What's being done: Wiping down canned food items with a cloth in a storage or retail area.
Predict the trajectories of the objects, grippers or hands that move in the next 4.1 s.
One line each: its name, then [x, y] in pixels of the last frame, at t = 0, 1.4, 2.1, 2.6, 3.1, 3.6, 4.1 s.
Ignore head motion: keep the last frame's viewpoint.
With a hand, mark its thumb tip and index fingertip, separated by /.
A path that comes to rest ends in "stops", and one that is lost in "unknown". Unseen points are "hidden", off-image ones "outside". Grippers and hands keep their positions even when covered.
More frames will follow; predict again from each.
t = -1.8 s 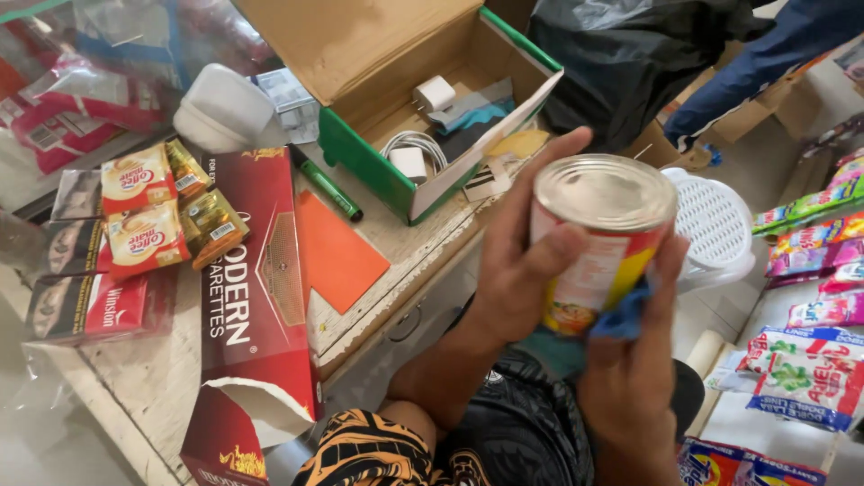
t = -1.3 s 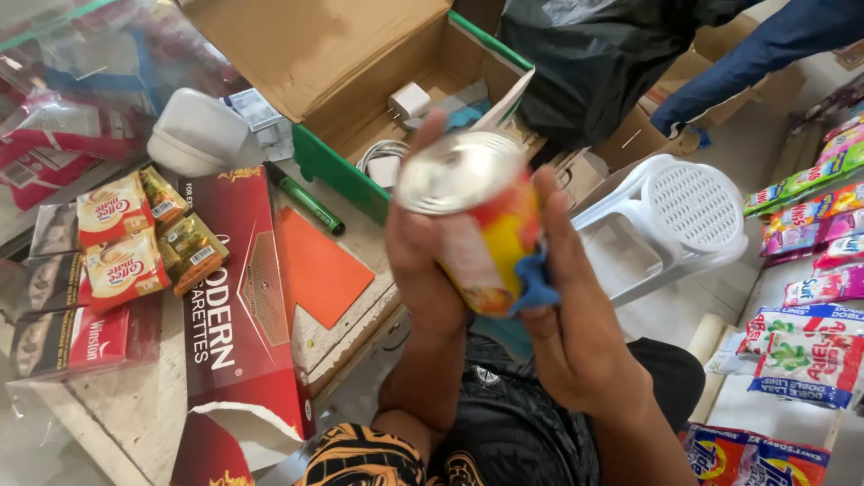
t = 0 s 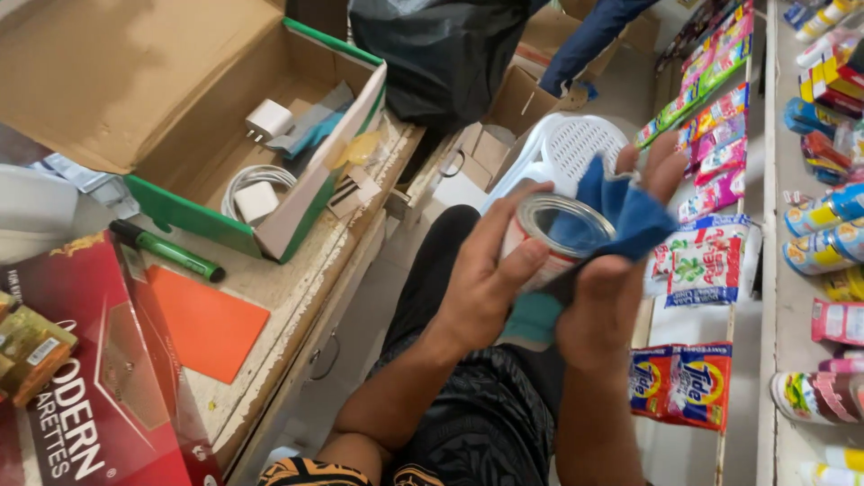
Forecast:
red and yellow Alaska milk can: [553, 243] [587, 258] [586, 268] [599, 264] stops
blue cleaning cloth: [618, 223] [622, 291] [650, 263] [671, 292] [624, 289] [629, 266] [618, 280]
left hand: [555, 252]/[555, 186] [583, 255]/[589, 194] [631, 324]/[595, 205] [638, 306]/[599, 203] [631, 299]/[604, 209] [623, 291]/[595, 215] [619, 293]/[594, 212]
right hand: [614, 265]/[653, 176] [626, 295]/[644, 226] [672, 262]/[719, 187] [645, 279]/[715, 303] [639, 298]/[652, 267] [658, 281]/[644, 224] [633, 297]/[619, 244]

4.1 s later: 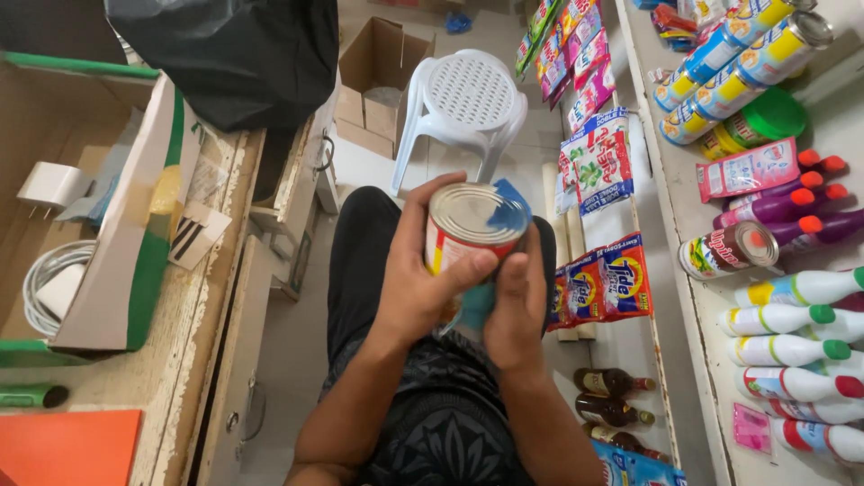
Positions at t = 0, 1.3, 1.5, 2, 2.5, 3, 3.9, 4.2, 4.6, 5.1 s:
red and yellow Alaska milk can: [473, 239] [486, 250] [501, 246] [497, 247] [510, 235] [502, 242] stops
blue cleaning cloth: [502, 243] [506, 300] [496, 317] [520, 306] [533, 276] [509, 310] [509, 302] [515, 301] [517, 299] [520, 292]
left hand: [499, 263]/[459, 175] [456, 230]/[460, 163] [489, 246]/[484, 169] [472, 221]/[485, 166] [557, 261]/[508, 177] [519, 263]/[497, 177] [518, 259]/[489, 182] [523, 259]/[495, 184] stops
right hand: [516, 260]/[498, 200] [522, 288]/[536, 221] [530, 293]/[542, 229] [558, 281]/[526, 226] [523, 275]/[566, 221] [533, 291]/[538, 235] [534, 284]/[529, 231] [538, 283]/[535, 231] [539, 284]/[539, 226] [552, 272]/[551, 207]

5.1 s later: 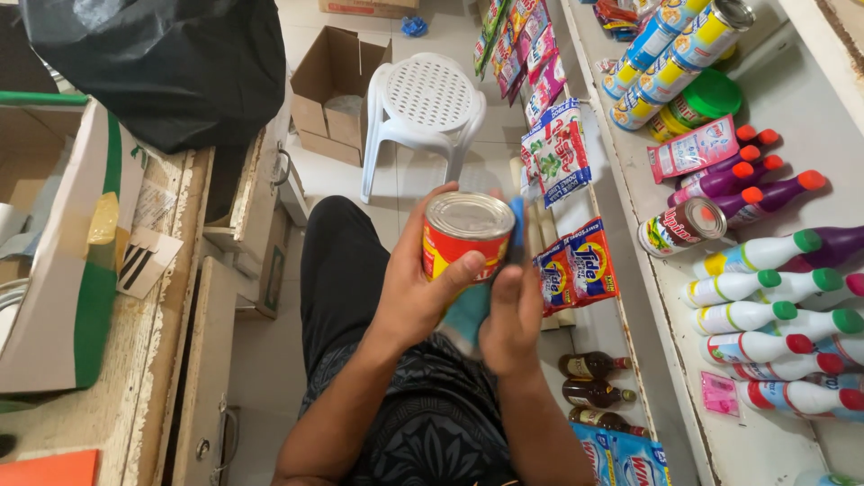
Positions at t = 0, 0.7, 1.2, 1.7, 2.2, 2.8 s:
red and yellow Alaska milk can: [466, 243] [471, 239] [455, 238] [458, 241] [457, 241] [477, 266]
blue cleaning cloth: [486, 290] [488, 287] [472, 299] [472, 298] [469, 300] [516, 260]
left hand: [489, 261]/[456, 184] [478, 253]/[454, 182] [452, 235]/[435, 173] [451, 239]/[435, 176] [453, 238]/[440, 176] [499, 287]/[480, 197]
right hand: [513, 267]/[510, 201] [509, 259]/[532, 192] [493, 272]/[509, 208] [496, 265]/[512, 203] [495, 265]/[512, 202] [544, 253]/[547, 178]

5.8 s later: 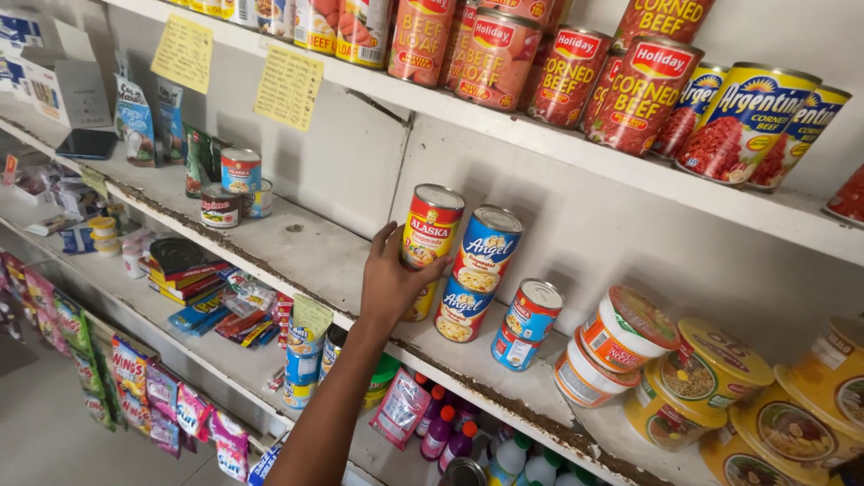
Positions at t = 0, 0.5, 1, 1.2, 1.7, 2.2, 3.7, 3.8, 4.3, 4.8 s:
red and yellow Alaska milk can: [431, 227] [424, 219] [465, 220] [465, 220] hidden hidden hidden hidden hidden hidden
brown Alpine milk can: [463, 474] [463, 474] [463, 474] [463, 474] [463, 474] [511, 395] outside outside outside outside
left hand: [450, 264]/[405, 229] [444, 255]/[396, 222] [461, 314]/[402, 249] [425, 333]/[377, 284] [439, 388]/[422, 364] [492, 432]/[464, 384] outside outside outside outside

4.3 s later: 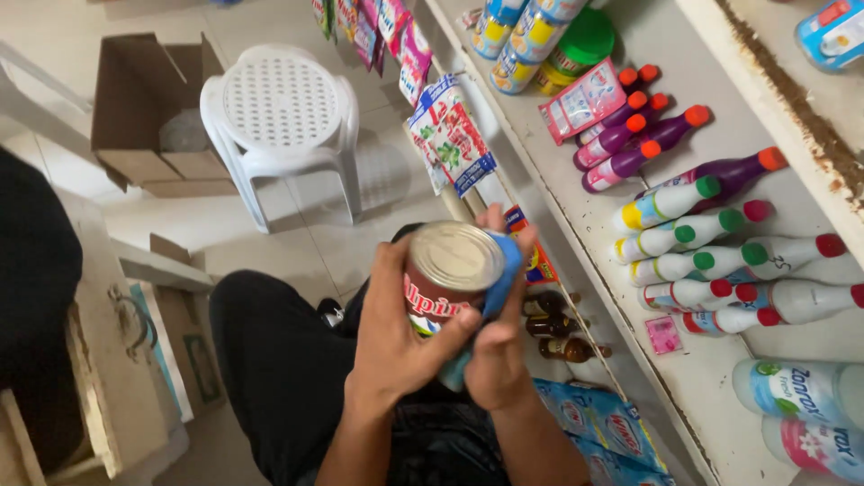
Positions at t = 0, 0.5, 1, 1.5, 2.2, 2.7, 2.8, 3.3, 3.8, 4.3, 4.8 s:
blue cleaning cloth: [499, 283] [435, 414] [415, 443] [417, 457] outside outside outside outside [397, 460] [383, 440] [373, 452]
brown Alpine milk can: [448, 281] outside outside outside outside outside outside outside outside outside outside
left hand: [474, 320]/[427, 239] [425, 406]/[360, 342] outside/[336, 409] outside/[333, 406] outside/[306, 440] outside/[318, 459] outside/[294, 428] outside/[289, 434] outside/[328, 427] outside/[318, 422] outside/[293, 431]
right hand: [506, 340]/[524, 234] [468, 471]/[452, 339] [412, 449]/[422, 359] [387, 467]/[385, 365] outside/[378, 399] outside/[404, 429] outside/[378, 428] outside/[378, 413] outside/[421, 409] outside/[378, 402] outside/[376, 401]

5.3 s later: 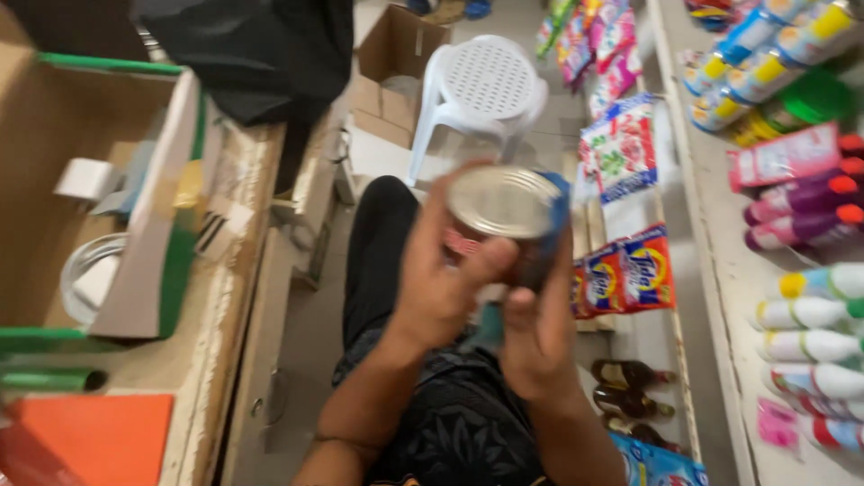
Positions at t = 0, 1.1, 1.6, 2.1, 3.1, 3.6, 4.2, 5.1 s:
blue cleaning cloth: [543, 229] [527, 221] [510, 218] [555, 201] [700, 159] [687, 157] [587, 206] [632, 164]
brown Alpine milk can: [499, 227] [474, 227] [453, 225] [510, 173] [684, 134] [704, 80] [617, 157] [621, 134]
left hand: [511, 252]/[493, 164] [487, 251]/[459, 159] [460, 250]/[436, 151] [516, 185]/[503, 117] [703, 136]/[692, 104] [721, 96]/[721, 51] [627, 154]/[637, 142] [626, 102]/[644, 98]
right hand: [525, 285]/[554, 203] [519, 287]/[528, 205] [496, 291]/[518, 197] [542, 247]/[572, 171] [706, 160]/[726, 157] [707, 174]/[703, 161] [605, 198]/[641, 200] [668, 163]/[664, 143]

